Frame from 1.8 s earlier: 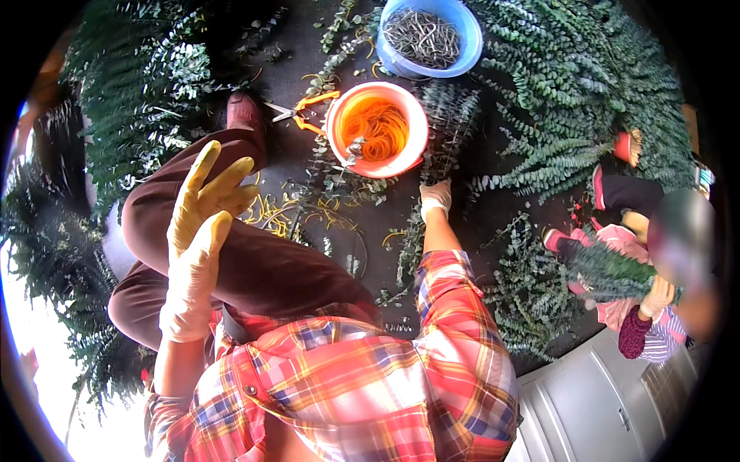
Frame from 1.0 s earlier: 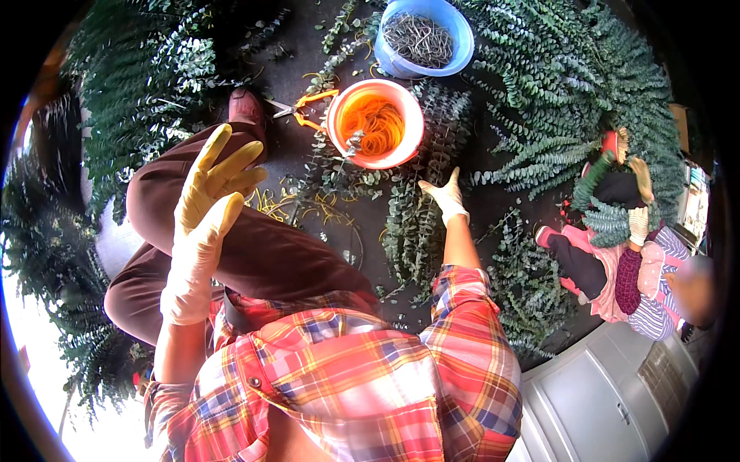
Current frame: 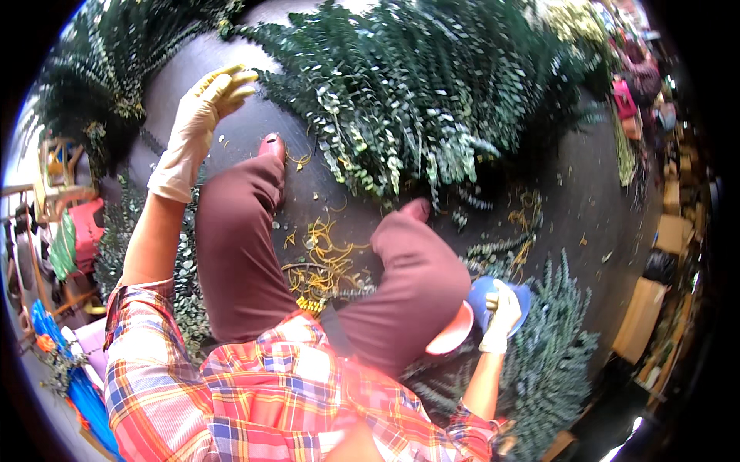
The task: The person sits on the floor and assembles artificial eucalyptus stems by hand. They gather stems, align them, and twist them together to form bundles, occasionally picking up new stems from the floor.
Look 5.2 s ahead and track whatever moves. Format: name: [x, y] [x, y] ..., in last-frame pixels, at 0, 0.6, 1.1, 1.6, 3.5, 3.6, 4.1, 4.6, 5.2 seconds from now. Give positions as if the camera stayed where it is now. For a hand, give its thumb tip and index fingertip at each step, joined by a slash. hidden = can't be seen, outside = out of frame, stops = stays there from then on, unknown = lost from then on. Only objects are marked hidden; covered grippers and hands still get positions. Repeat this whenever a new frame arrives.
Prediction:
bunch of loose eucalyptus stems: hidden [311, 82] [299, 92] [290, 87] [246, 123] [245, 124] [237, 140] [239, 121] [233, 134]
left hand: [228, 75]/[243, 67] [262, 116]/[275, 119] [272, 111]/[278, 114] [273, 96]/[284, 101] [250, 117]/[257, 116] [249, 119]/[254, 117] [239, 123]/[245, 122] [228, 110]/[243, 105] [222, 121]/[235, 125]
right hand: [501, 289]/[495, 283] [304, 76]/[311, 60] [294, 97]/[309, 87] [292, 92]/[288, 97] [258, 134]/[256, 118] [256, 137]/[255, 123] [277, 79]/[279, 67] [264, 145]/[259, 136] [274, 110]/[275, 103]

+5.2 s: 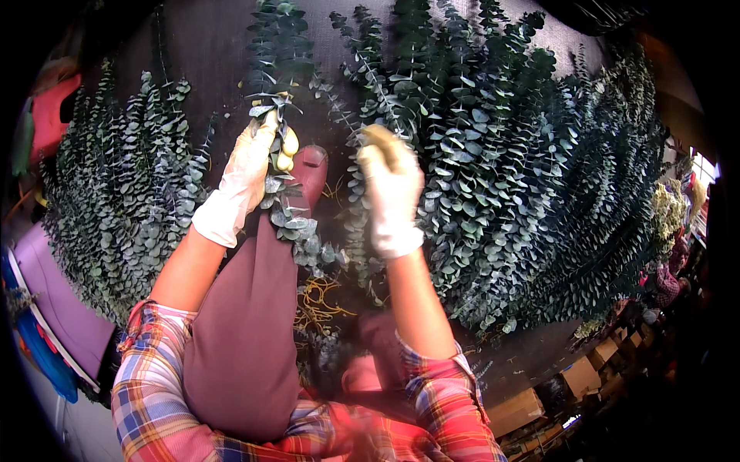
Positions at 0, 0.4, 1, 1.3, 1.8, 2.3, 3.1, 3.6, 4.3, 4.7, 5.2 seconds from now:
bunch of loose eucalyptus stems: [279, 144] [278, 139] [295, 120] [279, 136] [243, 137] [267, 136] [300, 130] [316, 138] [293, 145] [309, 145] [309, 148]
left hand: [271, 110]/[290, 124] [295, 120]/[307, 106] [308, 130]/[321, 112] [285, 122]/[307, 104] [231, 100]/[276, 74] [268, 134]/[302, 119] [302, 156]/[322, 124] [312, 175]/[334, 148] [305, 162]/[323, 141] [329, 178]/[346, 150] [324, 185]/[342, 157]
right hand: [365, 151]/[372, 133] [413, 145]/[442, 122] [352, 168]/[355, 146] [330, 190]/[333, 170] [412, 181]/[424, 164] [309, 179]/[311, 149] [326, 225]/[323, 197] [330, 217]/[326, 216] [442, 151]/[463, 132] [419, 151]/[427, 131] [401, 138]/[420, 116]

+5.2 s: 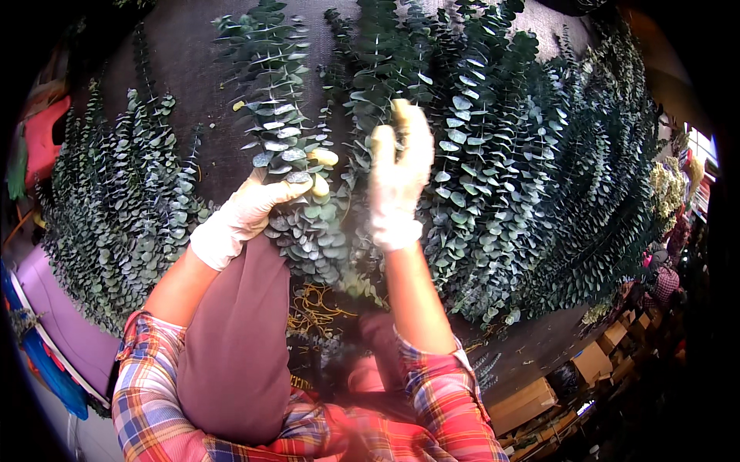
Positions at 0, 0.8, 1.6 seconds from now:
bunch of loose eucalyptus stems: [289, 150] [265, 125] [258, 148]
left hand: [306, 187]/[324, 157] [293, 146]/[300, 107] [286, 186]/[308, 146]
right hand: [382, 132]/[400, 109] [375, 238]/[375, 218] [334, 270]/[333, 253]

